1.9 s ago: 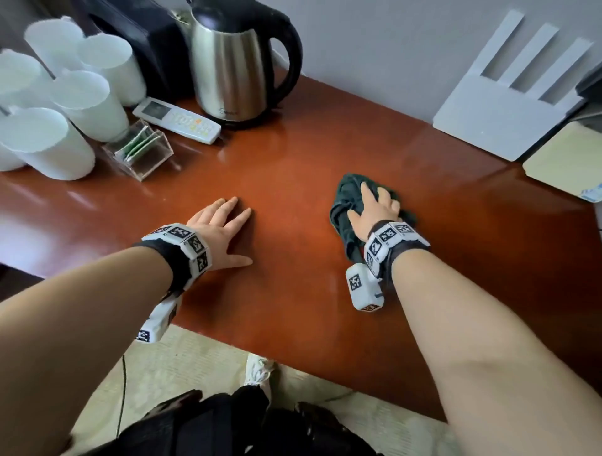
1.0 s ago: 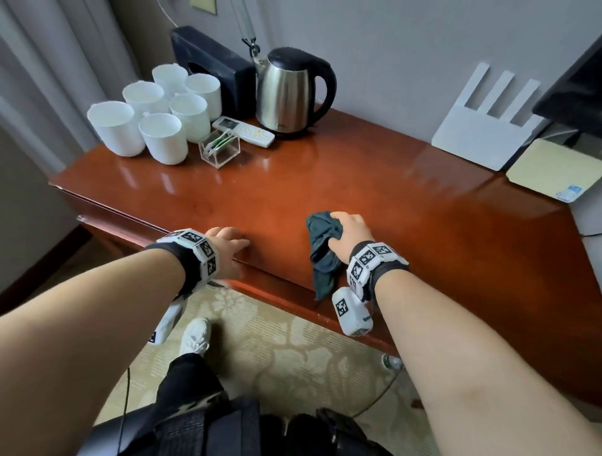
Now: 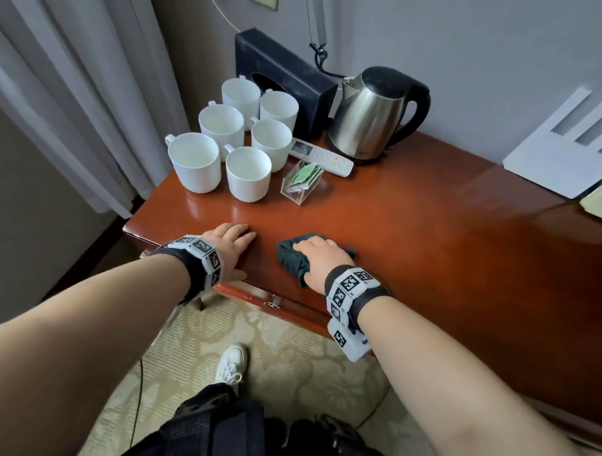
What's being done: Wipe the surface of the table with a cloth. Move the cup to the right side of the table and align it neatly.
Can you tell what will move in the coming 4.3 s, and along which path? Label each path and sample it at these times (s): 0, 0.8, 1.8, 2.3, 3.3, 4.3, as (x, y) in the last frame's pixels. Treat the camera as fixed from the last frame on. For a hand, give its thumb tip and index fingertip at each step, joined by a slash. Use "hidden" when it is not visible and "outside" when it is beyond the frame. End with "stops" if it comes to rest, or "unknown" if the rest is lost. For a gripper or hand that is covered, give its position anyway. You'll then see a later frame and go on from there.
dark green cloth: (299, 254) (221, 228) (240, 248) (240, 248) hidden hidden
white cup: (196, 162) (196, 162) (212, 164) (233, 158) outside outside
white cup: (248, 173) (248, 173) (249, 170) (292, 170) outside outside
left hand: (250, 272)/(256, 227) (172, 195)/(161, 141) (208, 171)/(203, 133) (235, 166)/(226, 122) outside outside
right hand: (308, 269)/(294, 243) (211, 226)/(199, 191) (227, 172)/(257, 129) (271, 170)/(307, 125) outside outside

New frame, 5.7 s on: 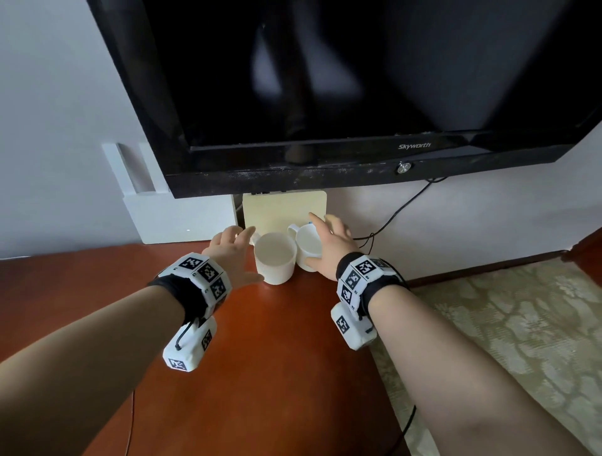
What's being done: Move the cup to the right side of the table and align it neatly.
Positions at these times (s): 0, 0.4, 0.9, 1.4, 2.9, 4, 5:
white cup: outside outside outside outside outside outside (192, 347)
white cup: outside outside outside hidden outside outside (269, 330)
left hand: (265, 274)/(252, 222) (175, 303)/(162, 239) outside unknown
right hand: (305, 256)/(312, 213) (220, 283)/(224, 225) outside outside outside outside (268, 357)/(259, 288)

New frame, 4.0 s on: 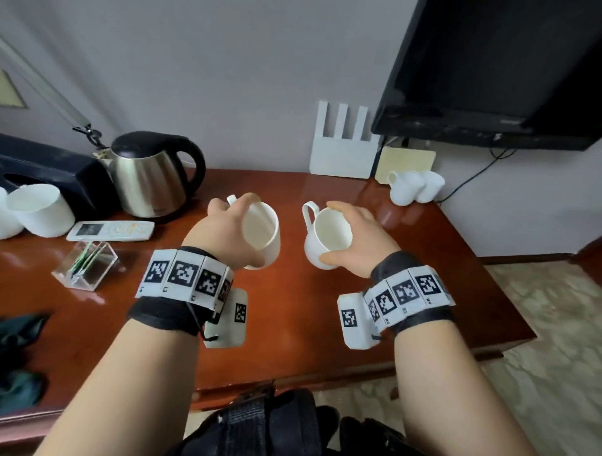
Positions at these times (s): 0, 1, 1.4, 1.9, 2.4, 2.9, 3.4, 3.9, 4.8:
white cup: (260, 233) (401, 204) (419, 209) (423, 204) (426, 203) (420, 200) stops
white cup: (328, 237) (443, 199) (450, 204) stops
left hand: (258, 254)/(256, 199) (406, 217)/(395, 184) (425, 221)/(410, 192) (433, 215)/(410, 188) (435, 213)/(411, 185) (431, 189)/(419, 152) (293, 210)/(288, 152) (137, 255)/(113, 188) outside
right hand: (322, 257)/(326, 200) (441, 213)/(430, 182) (450, 215)/(442, 192) (444, 210)/(436, 190) (446, 210)/(439, 185) (437, 183)/(433, 149) (319, 189)/(306, 147) (200, 214)/(169, 174) (15, 207)/(11, 177)

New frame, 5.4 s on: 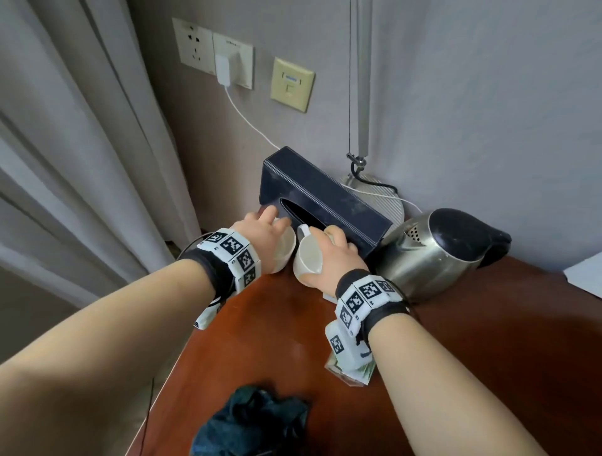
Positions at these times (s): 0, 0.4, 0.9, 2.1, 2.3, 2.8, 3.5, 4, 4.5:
white cup: (281, 248) (273, 262) (358, 299) outside outside outside outside outside outside
white cup: (309, 259) (309, 269) (426, 310) outside outside outside outside outside outside
left hand: (272, 263)/(288, 219) (273, 276)/(276, 231) (360, 325)/(372, 257) outside outside outside outside outside outside
right hand: (300, 272)/(307, 229) (306, 281)/(310, 242) (425, 336)/(431, 266) outside outside outside outside outside outside

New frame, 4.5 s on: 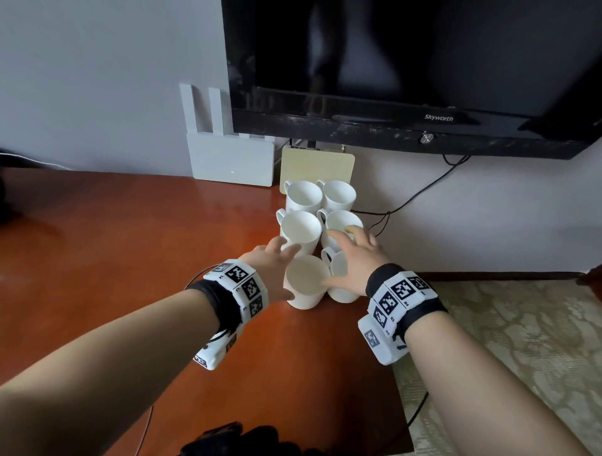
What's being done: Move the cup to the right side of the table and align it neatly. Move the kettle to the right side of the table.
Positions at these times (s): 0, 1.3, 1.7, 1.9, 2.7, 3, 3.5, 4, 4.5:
steel electric kettle: outside outside outside outside outside (33, 178) (182, 181) (222, 183) (231, 180)
left hand: (296, 294)/(301, 239) outside outside outside outside outside (141, 193)/(136, 123) (195, 186)/(190, 132) (209, 178)/(202, 130)
right hand: (319, 280)/(327, 229) outside outside outside outside (27, 157)/(52, 137) (201, 159)/(212, 140) (243, 162)/(253, 148) (253, 160)/(265, 147)

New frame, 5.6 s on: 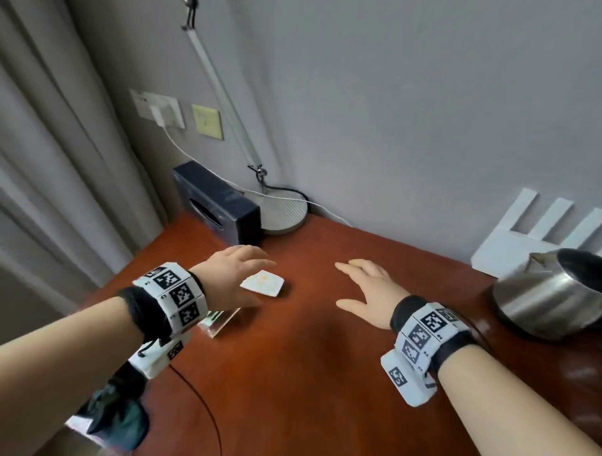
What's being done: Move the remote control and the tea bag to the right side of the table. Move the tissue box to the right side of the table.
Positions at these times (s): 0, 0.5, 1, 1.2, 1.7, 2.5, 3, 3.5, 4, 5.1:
white remote control: (257, 284) (257, 284) (273, 286) (300, 295) (426, 321) outside outside outside hidden hidden
clear holder with tea bags: (218, 320) (218, 320) (234, 316) (243, 321) (353, 329) (534, 374) (550, 382) (541, 378) (533, 373) (533, 373)
dark leather tissue box: (216, 203) (216, 203) (216, 203) (216, 203) (216, 203) (216, 203) (216, 203) (216, 203) (216, 203) (291, 250)
left hand: (266, 298)/(281, 258) (206, 337)/(224, 281) (227, 336)/(230, 283) (230, 344)/(243, 284) (358, 355)/(360, 296) (539, 400)/(537, 343) (557, 409)/(549, 351) (474, 349)/(500, 296) (260, 244)/(274, 198) (249, 243)/(270, 210)
right hand: (337, 298)/(334, 261) (250, 296)/(255, 268) (277, 309)/(289, 294) (303, 322)/(316, 307) (433, 360)/(444, 331) outside outside (507, 344)/(511, 304) (303, 253)/(308, 221) (300, 250)/(305, 218)

